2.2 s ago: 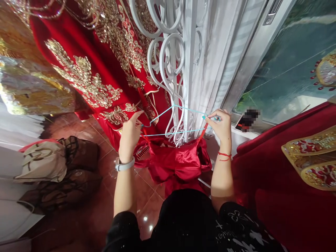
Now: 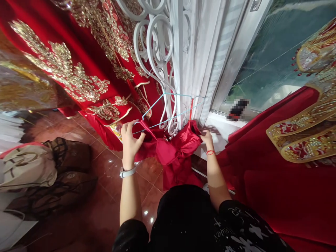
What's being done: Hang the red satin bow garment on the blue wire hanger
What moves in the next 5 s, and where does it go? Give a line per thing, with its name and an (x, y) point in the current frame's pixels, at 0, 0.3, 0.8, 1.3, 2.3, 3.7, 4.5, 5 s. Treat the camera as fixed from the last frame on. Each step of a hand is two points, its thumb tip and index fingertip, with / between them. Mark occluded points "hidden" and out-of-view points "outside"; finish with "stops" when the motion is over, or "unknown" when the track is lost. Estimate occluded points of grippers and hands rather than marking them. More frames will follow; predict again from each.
red satin bow garment: (175, 153) (176, 152) (180, 149) (181, 149) (175, 148) (181, 144) (176, 142) (175, 139)
left hand: (143, 131)/(138, 123) (145, 120)/(144, 120) (145, 119)/(145, 120) (147, 120)/(147, 121) (138, 136)/(137, 129) (195, 116)/(193, 114) (193, 116)/(193, 108) (195, 120)/(198, 117)

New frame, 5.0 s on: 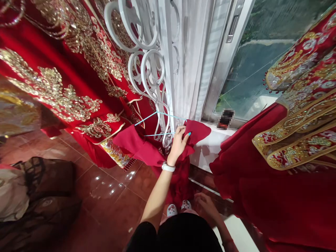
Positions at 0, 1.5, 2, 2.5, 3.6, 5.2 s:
red satin bow garment: (171, 154) (170, 170) (168, 162) (170, 175) (178, 175) (172, 171)
left hand: (189, 134)/(191, 131) (133, 139)/(131, 130) (112, 144)/(112, 138) (129, 160)/(129, 155) (135, 170)/(138, 166) (131, 136)/(132, 120)
right hand: (197, 200)/(195, 197) (189, 123)/(187, 118) (199, 114)/(193, 114) unknown

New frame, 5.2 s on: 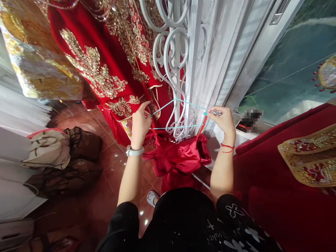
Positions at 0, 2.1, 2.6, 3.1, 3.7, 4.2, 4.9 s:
red satin bow garment: (178, 157) (177, 158) (180, 158) (186, 156) (186, 155) (183, 155) (179, 150)
left hand: (147, 117)/(150, 103) (152, 124)/(150, 118) (151, 119)/(151, 118) (153, 120)/(154, 119) (153, 121)/(154, 121) (150, 126)/(145, 117) (142, 128)/(142, 126)
right hand: (205, 112)/(207, 114) (205, 144)/(206, 141) unknown

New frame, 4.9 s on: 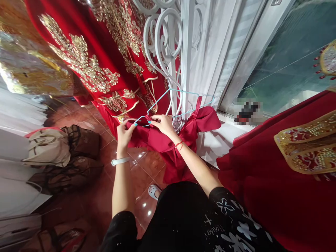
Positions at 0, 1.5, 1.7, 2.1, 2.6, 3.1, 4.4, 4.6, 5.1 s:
red satin bow garment: (176, 143) (184, 142) (182, 143) (185, 141) (184, 142) (176, 152) (176, 159) (177, 159) (179, 156)
left hand: (138, 123)/(138, 121) (202, 111)/(197, 116) (200, 113)/(197, 118) (196, 111)/(200, 107) (183, 118)/(185, 110) (141, 119)/(139, 104) (140, 138)/(142, 134) (144, 140)/(146, 136) (137, 145)/(142, 143)
right hand: (148, 121)/(148, 120) (223, 106)/(221, 108) (210, 100)/(207, 102) (209, 102)/(206, 102) (201, 110)/(206, 99) (201, 104)/(196, 99) unknown

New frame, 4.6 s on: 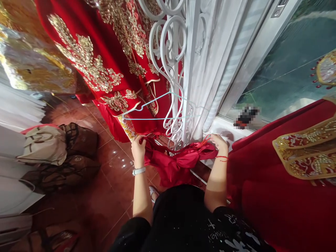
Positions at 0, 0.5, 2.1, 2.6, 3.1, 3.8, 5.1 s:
red satin bow garment: (176, 161) (178, 157) (180, 153) (177, 153) (178, 157) (178, 155) (175, 150)
left hand: (144, 140)/(146, 137) (137, 146)/(141, 144) (135, 137)/(133, 136) (131, 111)/(130, 101) (140, 112)/(138, 101) (151, 152)/(148, 152) (151, 124)/(153, 114)

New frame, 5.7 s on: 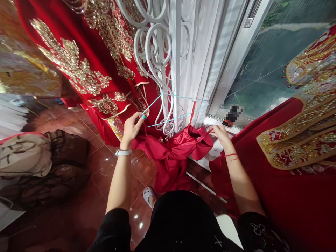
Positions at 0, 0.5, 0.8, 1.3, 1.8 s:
red satin bow garment: (172, 153) (177, 147) (174, 148) (168, 149) (167, 147)
left hand: (144, 118)/(143, 119) (144, 115)/(144, 120) (145, 115)/(146, 119) (131, 130)/(124, 122) (127, 135)/(122, 136)
right hand: (209, 128)/(208, 131) (202, 99)/(203, 101) (194, 106)/(195, 104) (152, 123)/(145, 116) (138, 124)/(138, 123)

